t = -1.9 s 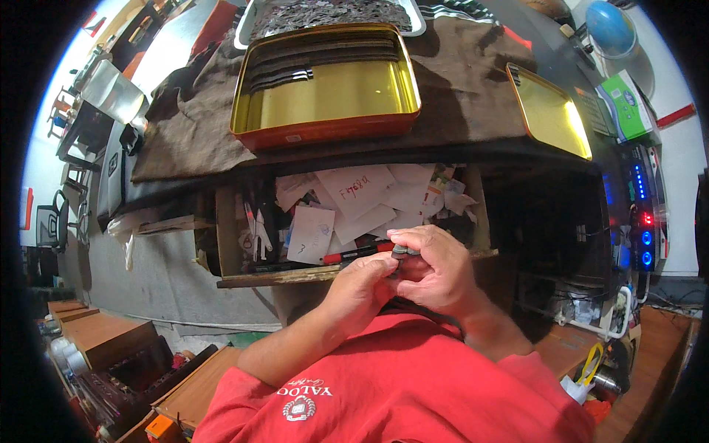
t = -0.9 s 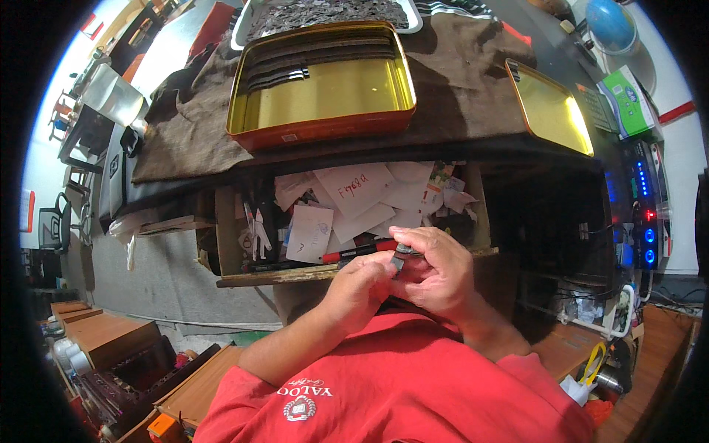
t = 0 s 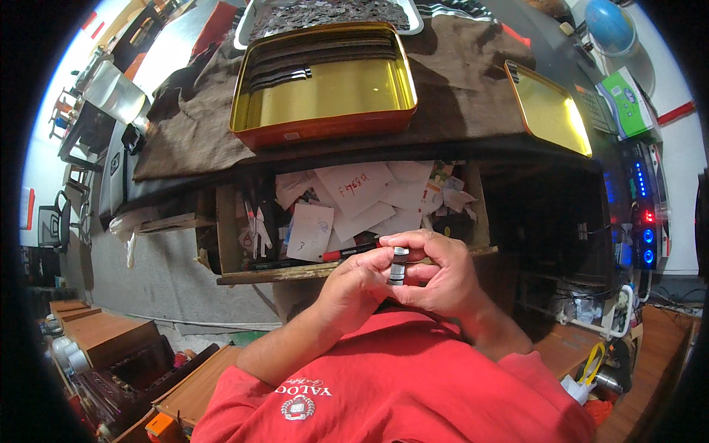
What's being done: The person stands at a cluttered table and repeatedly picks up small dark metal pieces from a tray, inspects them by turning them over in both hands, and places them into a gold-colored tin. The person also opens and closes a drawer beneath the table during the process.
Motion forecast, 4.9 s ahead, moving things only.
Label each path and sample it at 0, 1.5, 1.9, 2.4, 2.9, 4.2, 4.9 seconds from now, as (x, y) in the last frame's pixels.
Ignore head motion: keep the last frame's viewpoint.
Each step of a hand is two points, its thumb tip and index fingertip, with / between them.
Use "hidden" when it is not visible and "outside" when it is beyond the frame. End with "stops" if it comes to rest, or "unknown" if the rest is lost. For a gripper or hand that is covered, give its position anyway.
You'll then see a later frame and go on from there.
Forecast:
stack of small dark metal pieces: (398, 266) (395, 256) (397, 255) (392, 247) (393, 251) (394, 251) (401, 259)
left hand: (387, 284)/(417, 251) (392, 265)/(410, 251) (401, 266)/(412, 244) (390, 261)/(403, 236) (387, 262)/(393, 228) (391, 251)/(407, 224) (397, 256)/(408, 225)
right hand: (394, 286)/(390, 241) (390, 283)/(387, 240) (391, 275)/(396, 234) (397, 264)/(401, 235) (395, 271)/(401, 263) (399, 282)/(396, 237) (399, 285)/(398, 242)

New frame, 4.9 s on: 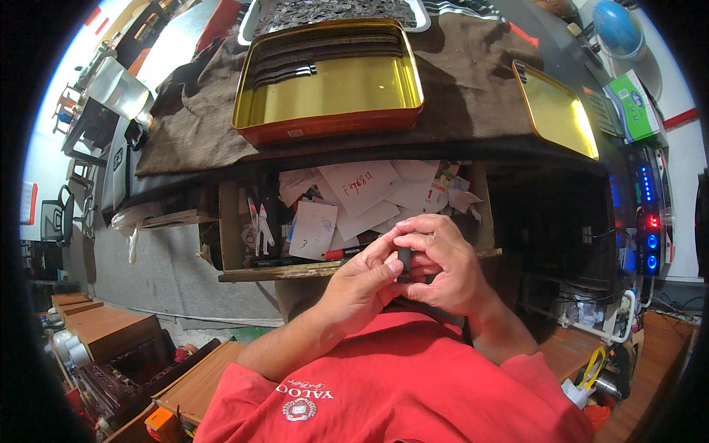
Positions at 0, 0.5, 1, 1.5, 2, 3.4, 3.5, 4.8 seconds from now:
left hand: (400, 257)/(412, 226) (396, 262)/(413, 256) (392, 268)/(408, 259) (391, 271)/(420, 259) (391, 269)/(421, 258) (406, 267)/(428, 270) (406, 267)/(428, 269) (409, 273)/(434, 275)
right hand: (402, 286)/(401, 243) (396, 281)/(397, 245) (390, 282)/(396, 244) (396, 284)/(400, 241) (396, 283)/(400, 240) (410, 247)/(403, 254) (413, 245)/(404, 255) (425, 252)/(410, 259)

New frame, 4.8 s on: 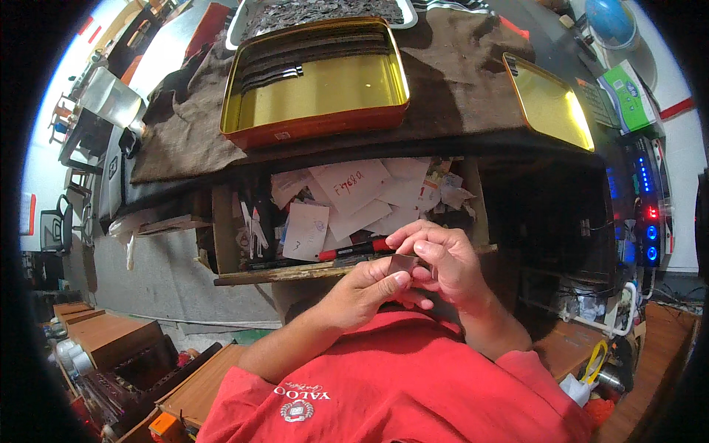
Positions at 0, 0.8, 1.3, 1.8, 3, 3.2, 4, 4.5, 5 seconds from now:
stack of small dark metal pieces: (402, 265) (400, 274) (400, 271) (387, 263) hidden hidden hidden (537, 76) (520, 70)
left hand: (402, 272)/(427, 273) (402, 280)/(409, 302) (403, 282)/(409, 278) (389, 260)/(407, 248) (392, 257)/(410, 252) (390, 256)/(407, 249) (407, 256)/(408, 216) (363, 237)/(365, 215) (365, 243)/(367, 232)
right hand: (417, 250)/(402, 258) (407, 277)/(395, 268) (408, 257)/(406, 258) (406, 245)/(394, 253) (392, 281)/(387, 243) (387, 283)/(384, 244) (416, 242)/(414, 229) (524, 70)/(524, 69) (509, 63)/(509, 61)

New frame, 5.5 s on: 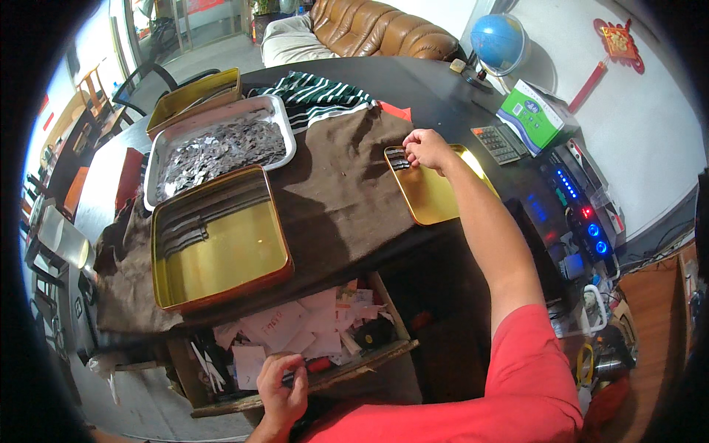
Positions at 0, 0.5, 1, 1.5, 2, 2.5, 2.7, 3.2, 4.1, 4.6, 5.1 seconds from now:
left hand: (301, 369)/(299, 360) (310, 367)/(305, 354) (316, 363)/(313, 352) (318, 363)/(315, 352) (318, 364)/(314, 353) (318, 364)/(315, 351) (318, 363)/(315, 351) (319, 363)/(315, 352) (320, 363)/(315, 352) (319, 362)/(315, 351) (301, 351)/(299, 339)
right hand: (409, 147)/(403, 147) (294, 175)/(293, 170) (211, 217)/(215, 200) (217, 213)/(219, 201) (218, 215)/(223, 202) (220, 211)/(225, 201) (218, 213)/(223, 202) (215, 218)/(221, 204) (225, 212)/(232, 203) (225, 214)/(229, 195) (240, 232)/(245, 221)

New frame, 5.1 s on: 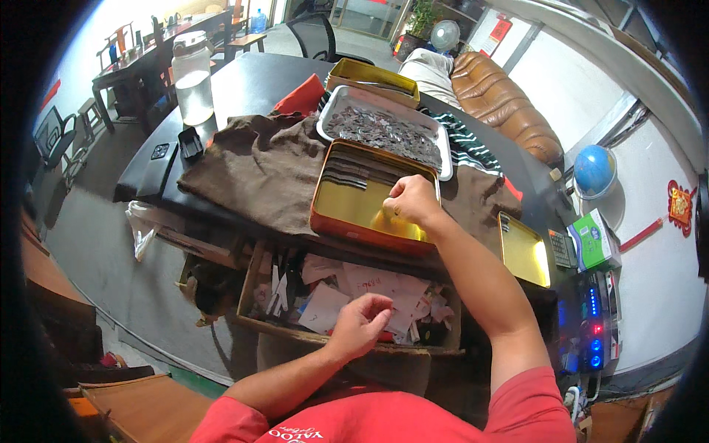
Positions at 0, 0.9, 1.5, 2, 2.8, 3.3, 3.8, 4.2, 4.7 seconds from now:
left hand: (390, 314)/(392, 304) (370, 339)/(407, 330) (387, 337)/(397, 340) (388, 345)/(402, 341) (385, 348)/(398, 344) (385, 345)/(398, 348) (376, 345)/(390, 343) (388, 348)/(398, 343) (390, 354)/(393, 335)
right hand: (388, 204)/(394, 199) (395, 361)/(402, 322) (394, 363)/(396, 333) (392, 364)/(395, 333) (386, 365)/(395, 335) (383, 368)/(392, 337) (381, 366)/(392, 336) (387, 361)/(401, 332) (401, 352)/(401, 341)

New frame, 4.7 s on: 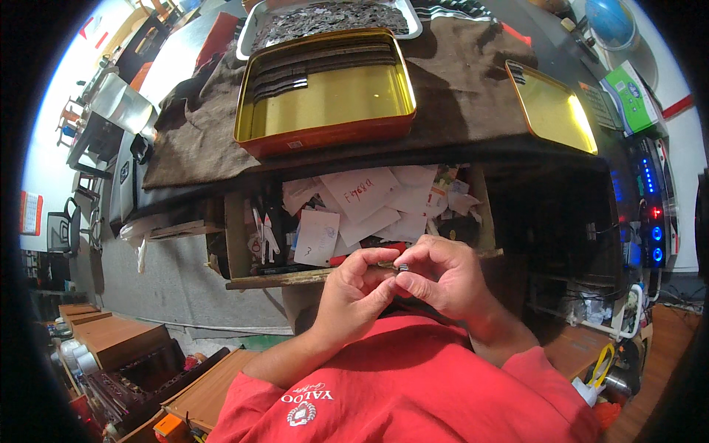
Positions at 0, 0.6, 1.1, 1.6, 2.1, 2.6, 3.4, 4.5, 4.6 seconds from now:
left hand: (393, 280)/(394, 254) (399, 278)/(404, 252) (403, 279)/(407, 290) (400, 275)/(405, 291) (397, 271)/(405, 286) (390, 265)/(401, 283) (402, 274)/(408, 280) (385, 269)/(404, 273) (383, 269)/(405, 273)
right hand: (398, 279)/(400, 262) (409, 275)/(400, 272) (409, 260)/(405, 260) (412, 251)/(402, 260) (416, 246)/(408, 254) (419, 243)/(409, 260) (405, 265)/(399, 251) (392, 293)/(392, 255) (389, 291)/(391, 256)

